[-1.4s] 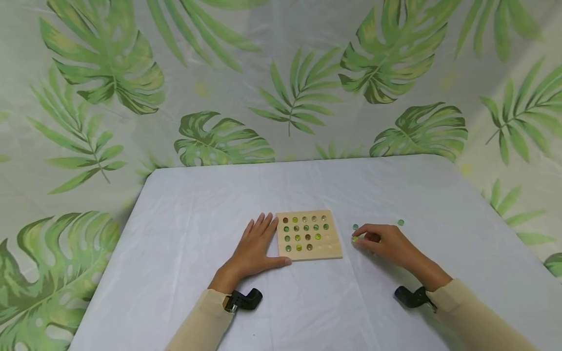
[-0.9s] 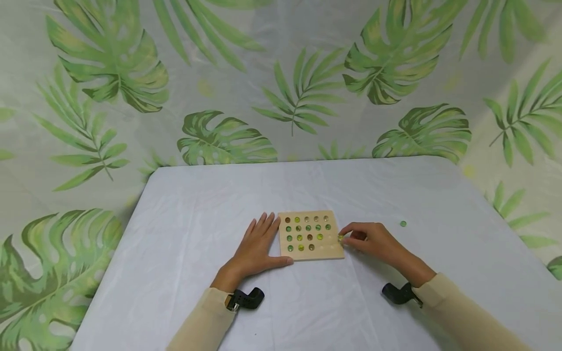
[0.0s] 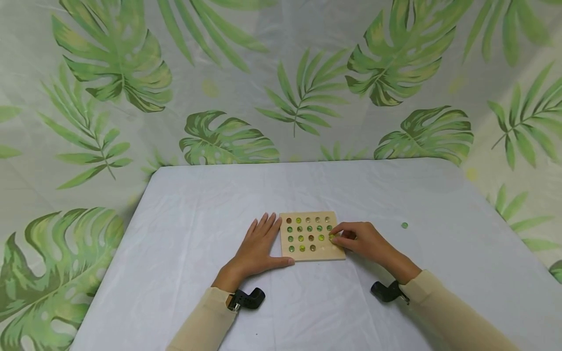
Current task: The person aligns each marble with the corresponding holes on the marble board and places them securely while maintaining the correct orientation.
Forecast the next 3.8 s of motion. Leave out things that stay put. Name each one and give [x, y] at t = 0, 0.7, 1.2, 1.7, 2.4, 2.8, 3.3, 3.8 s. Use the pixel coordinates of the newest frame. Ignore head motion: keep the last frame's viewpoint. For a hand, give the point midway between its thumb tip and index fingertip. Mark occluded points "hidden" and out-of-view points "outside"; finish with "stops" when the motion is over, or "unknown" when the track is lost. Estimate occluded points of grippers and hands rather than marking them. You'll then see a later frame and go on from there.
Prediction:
right hand: [334, 238] [334, 237] [335, 236] [336, 236] [350, 231] [357, 231] [363, 229] [362, 229]

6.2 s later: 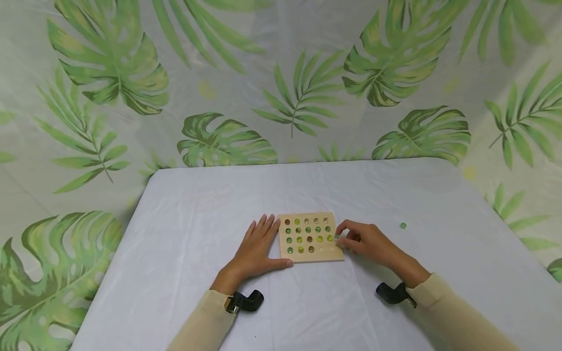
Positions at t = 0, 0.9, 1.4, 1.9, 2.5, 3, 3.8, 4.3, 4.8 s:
blue-green glass marble: [337, 238] [324, 244] [323, 245] stops
right hand: [340, 239] [327, 246] [327, 248] [326, 248] [329, 245] [349, 234] [382, 223] [393, 223] [402, 224]

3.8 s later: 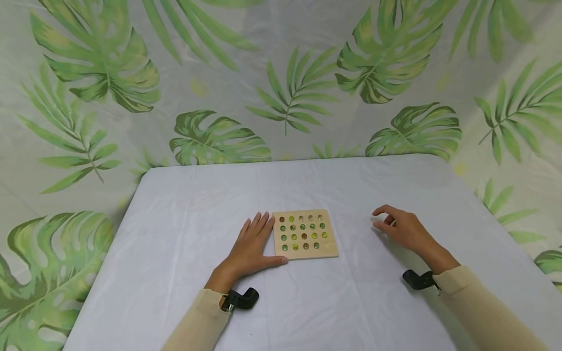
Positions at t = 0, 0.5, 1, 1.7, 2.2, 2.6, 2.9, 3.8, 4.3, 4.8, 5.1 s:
green glass marble: [395, 221] [395, 221] [395, 221] [398, 221] [395, 220] [385, 220] [376, 219] [344, 222] [331, 229] [325, 237] [325, 241]
right hand: [375, 219] [386, 219] [395, 220] [397, 221] [396, 221] [386, 221] [377, 220] [348, 223] [334, 230] [329, 237] [328, 241]

